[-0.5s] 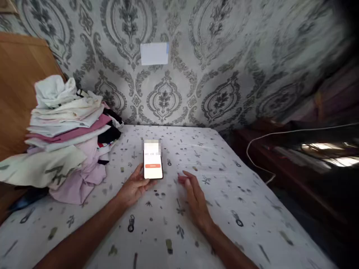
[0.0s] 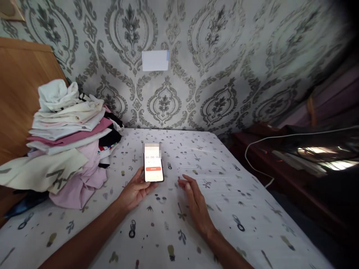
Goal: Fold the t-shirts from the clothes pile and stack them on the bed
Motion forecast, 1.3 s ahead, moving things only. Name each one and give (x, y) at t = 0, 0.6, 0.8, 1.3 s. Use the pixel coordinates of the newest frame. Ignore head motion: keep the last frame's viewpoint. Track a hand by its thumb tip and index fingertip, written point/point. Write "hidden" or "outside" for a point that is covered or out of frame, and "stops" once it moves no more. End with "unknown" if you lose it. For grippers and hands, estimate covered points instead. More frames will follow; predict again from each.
smartphone: (153, 162) (145, 137) (140, 132) (140, 133)
left hand: (151, 181)/(148, 165) (143, 150)/(141, 138) (139, 141)/(139, 132) (139, 139)/(136, 134)

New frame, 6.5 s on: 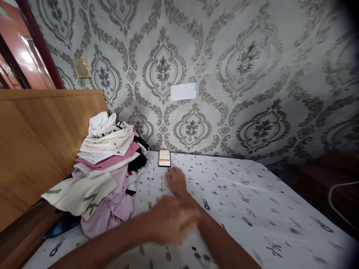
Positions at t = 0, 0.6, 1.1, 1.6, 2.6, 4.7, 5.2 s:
plain white t-shirt: (102, 124) (102, 124) (104, 121) (102, 122) (105, 119) (152, 245) (152, 245)
left hand: (183, 202)/(186, 206) (112, 127)/(113, 125) (102, 131)/(101, 131) (90, 104)/(93, 112) (105, 124)/(107, 124) unknown

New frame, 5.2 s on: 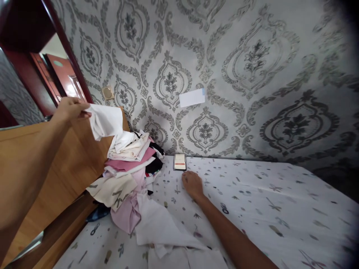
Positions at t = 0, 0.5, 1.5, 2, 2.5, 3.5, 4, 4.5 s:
white t-shirt with orange cartoon print: (105, 121) (112, 149) (156, 241) (283, 246) (286, 266) (219, 235) (229, 214) (214, 255)
plain white t-shirt: (165, 235) (165, 235) (165, 235) outside (102, 193) stops
left hand: (89, 106)/(86, 106) (111, 140)/(108, 141) (150, 200)/(152, 199) (145, 231)/(147, 230) (145, 214)/(148, 202) (181, 190)/(177, 192) (168, 181)/(169, 173) unknown
right hand: (184, 175)/(182, 176) (184, 176)/(181, 176) (173, 216)/(179, 223) (343, 225)/(351, 228) outside/(203, 260) (347, 267)/(328, 259) outside outside

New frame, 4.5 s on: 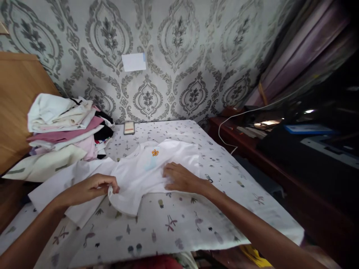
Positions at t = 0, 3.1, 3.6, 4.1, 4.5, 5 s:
white t-shirt with orange cartoon print: (150, 168) (188, 128) (196, 164) (178, 165) (152, 172) (153, 173)
right hand: (165, 185)/(162, 181) (200, 114)/(192, 99) (209, 142)/(215, 129) unknown

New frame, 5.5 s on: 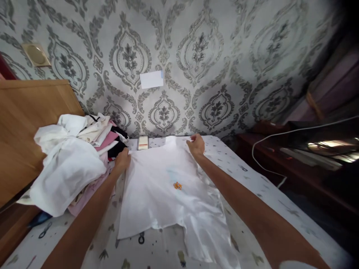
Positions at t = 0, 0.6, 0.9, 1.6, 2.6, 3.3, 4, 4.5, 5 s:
white t-shirt with orange cartoon print: (167, 191) (167, 193) (165, 195) (169, 216) (181, 208) (173, 203) (169, 199) (170, 198) (169, 201)
left hand: (128, 156)/(129, 155) (126, 200)/(125, 189) (123, 221)/(126, 210) (185, 171)/(188, 174) (192, 165)/(198, 160) (163, 149)/(164, 144) (134, 158)/(135, 157) (157, 169)/(159, 164) (176, 166)/(177, 158)
right hand: (188, 142)/(189, 140) (211, 200)/(215, 199) (217, 232)/(233, 244) (217, 201)/(214, 197) (223, 187)/(218, 180) (185, 154)/(189, 151) (190, 149)/(186, 142) (188, 145)/(183, 140) (187, 169)/(188, 161)

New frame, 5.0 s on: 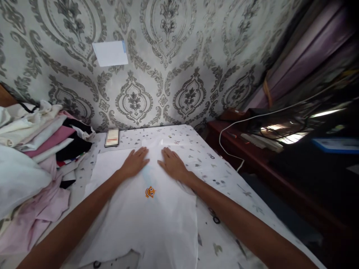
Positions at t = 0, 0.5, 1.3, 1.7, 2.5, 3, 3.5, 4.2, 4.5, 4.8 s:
white t-shirt with orange cartoon print: (140, 202) (140, 202) (140, 202) (140, 202) (140, 202) (140, 202) (140, 202) (135, 205) stops
left hand: (147, 159)/(149, 151) (155, 148)/(158, 142) outside/(183, 254) (104, 265)/(123, 247) (96, 247)/(97, 254) (103, 179)/(101, 166) (125, 167)/(123, 157) (107, 156)/(107, 150) (105, 154)/(105, 154) (99, 158)/(101, 157)
right hand: (158, 162)/(160, 152) (166, 161)/(168, 152) (160, 180)/(160, 166) outside/(176, 257) (163, 267)/(161, 261) (166, 171)/(167, 161) (146, 161)/(147, 152) (158, 141)/(161, 141) (157, 141)/(161, 140) (161, 141)/(165, 140)

